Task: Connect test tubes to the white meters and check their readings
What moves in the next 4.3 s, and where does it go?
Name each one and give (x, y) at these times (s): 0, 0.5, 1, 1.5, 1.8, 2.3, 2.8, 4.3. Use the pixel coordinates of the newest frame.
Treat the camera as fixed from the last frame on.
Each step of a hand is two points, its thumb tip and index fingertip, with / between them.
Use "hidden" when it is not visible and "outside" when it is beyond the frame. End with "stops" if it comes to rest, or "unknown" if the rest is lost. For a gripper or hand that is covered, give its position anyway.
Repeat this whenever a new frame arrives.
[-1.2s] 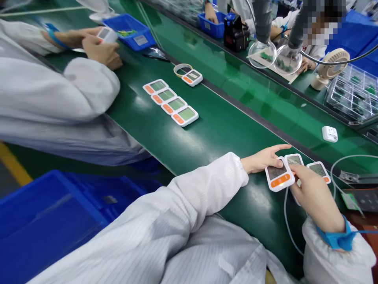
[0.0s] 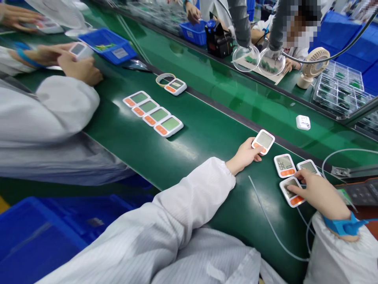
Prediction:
white meter with orange buttons: (263, 142) (271, 144) stops
white meter with orange buttons: (292, 192) (280, 191) (277, 167) (260, 138) (254, 133) (255, 138) stops
white meter with orange buttons: (285, 165) (285, 165) (285, 165) (284, 164) (284, 164) (286, 165) (275, 164) (244, 127)
white meter with orange buttons: (308, 169) (308, 169) (308, 169) (308, 169) (308, 169) (308, 169) (308, 169) (275, 165)
left hand: (264, 148)/(261, 143) (274, 163)/(271, 166) (279, 174)/(284, 161) (262, 144)/(261, 131) (251, 136)/(253, 131) (276, 170)/(279, 157) (276, 169)/(279, 157) (275, 176)/(278, 167)
right hand: (290, 184)/(296, 180) (280, 184)/(281, 182) (286, 171)/(281, 173) (277, 174)/(275, 168) (277, 170)/(292, 154) (286, 161)/(288, 167) (283, 171)/(283, 180) (285, 171)/(277, 160)

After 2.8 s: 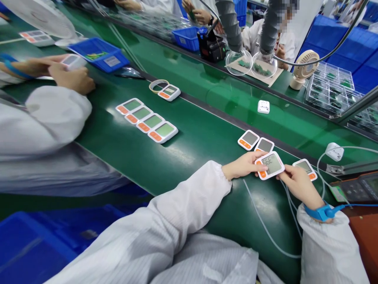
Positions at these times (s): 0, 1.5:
white meter with orange buttons: (270, 165) (238, 129)
white meter with orange buttons: (305, 169) (271, 166)
left hand: (270, 170)/(274, 158) (270, 176)/(273, 167)
right hand: (278, 172)/(279, 180) (280, 171)/(272, 160)

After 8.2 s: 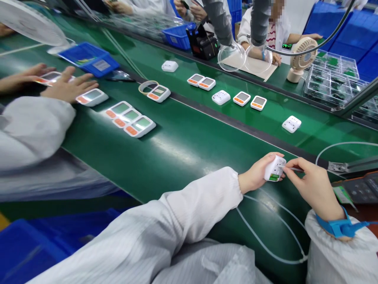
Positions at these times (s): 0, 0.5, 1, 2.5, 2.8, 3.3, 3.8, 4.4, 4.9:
white meter with orange buttons: (275, 168) (275, 167) (275, 166) (274, 168) (274, 168) (275, 170) (269, 153) (281, 157) (281, 158)
left hand: (276, 154)/(282, 157) (276, 154)/(282, 156) (276, 155)/(282, 157) (276, 155)/(284, 157) (276, 156)/(283, 158) (277, 158)/(285, 159) (274, 155)/(273, 145) (282, 169)/(278, 145) (284, 170)/(279, 146)
right hand: (286, 168)/(284, 170) (284, 168)/(281, 170) (284, 168)/(280, 171) (281, 169)/(279, 171) (282, 169)/(279, 172) (281, 171)/(279, 175) (277, 163)/(279, 152) (286, 161)/(286, 148) (285, 163)/(284, 149)

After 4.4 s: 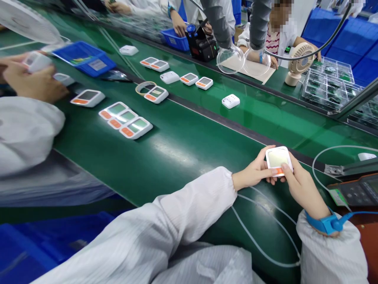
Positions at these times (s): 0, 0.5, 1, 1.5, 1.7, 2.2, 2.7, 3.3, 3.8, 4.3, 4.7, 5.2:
white meter with orange buttons: (279, 161) (278, 162) (278, 162) (279, 163) (279, 162) (279, 162) (279, 161) (294, 160) (298, 163) stops
white meter with orange buttons: (136, 128) (136, 128) (136, 128) (136, 128) (136, 128) (136, 128) (136, 128) (136, 128) (136, 128) (173, 135) (200, 140) (259, 175)
branched translucent test tubing: (279, 222) (279, 222) (279, 222) (279, 222) (279, 222) (279, 222) (279, 222) (279, 222) (279, 222) (253, 240) (272, 223) (270, 221)
left hand: (280, 172)/(275, 148) (282, 173)/(277, 149) (281, 173)/(278, 148) (281, 173)/(277, 148) (281, 173)/(278, 149) (281, 173)/(278, 149) (281, 173)/(277, 149) (282, 176)/(278, 151) (253, 151)/(254, 149) unknown
right hand: (284, 164)/(283, 151) (282, 166)/(282, 152) (282, 166)/(281, 152) (282, 166)/(281, 153) (282, 166)/(282, 153) (282, 167)/(281, 153) (282, 166)/(282, 153) (294, 165)/(297, 156) (271, 177)/(271, 170) (253, 189)/(250, 190) (269, 179)/(257, 173) (269, 173)/(267, 175)

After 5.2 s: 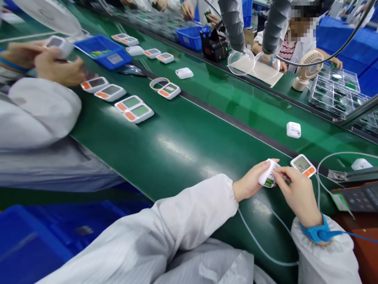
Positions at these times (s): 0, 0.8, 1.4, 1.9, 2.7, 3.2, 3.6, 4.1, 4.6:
white meter with orange buttons: (269, 174) (267, 173) (267, 173) (267, 174) (269, 175) (269, 175) (272, 175) (283, 168) (285, 165)
left hand: (272, 162)/(279, 161) (272, 164)/(278, 161) (271, 163)/(278, 160) (272, 165)/(277, 161) (272, 165)/(277, 160) (271, 166)/(276, 161) (270, 166)/(277, 160) (271, 161)/(271, 157) (279, 174)/(273, 154)
right hand: (276, 173)/(274, 175) (276, 176)/(274, 178) (276, 174)/(274, 176) (274, 176)/(272, 178) (275, 176)/(274, 179) (275, 176)/(272, 180) (275, 176)/(273, 179) (268, 175)/(274, 157) (281, 168)/(281, 154)

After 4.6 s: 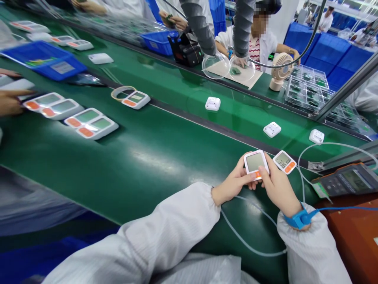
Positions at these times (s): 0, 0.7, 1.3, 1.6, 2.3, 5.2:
left hand: (259, 174)/(255, 154) (259, 175)/(255, 154) (260, 175)/(255, 154) (259, 175)/(255, 154) (259, 175)/(255, 154) (245, 162)/(249, 162)

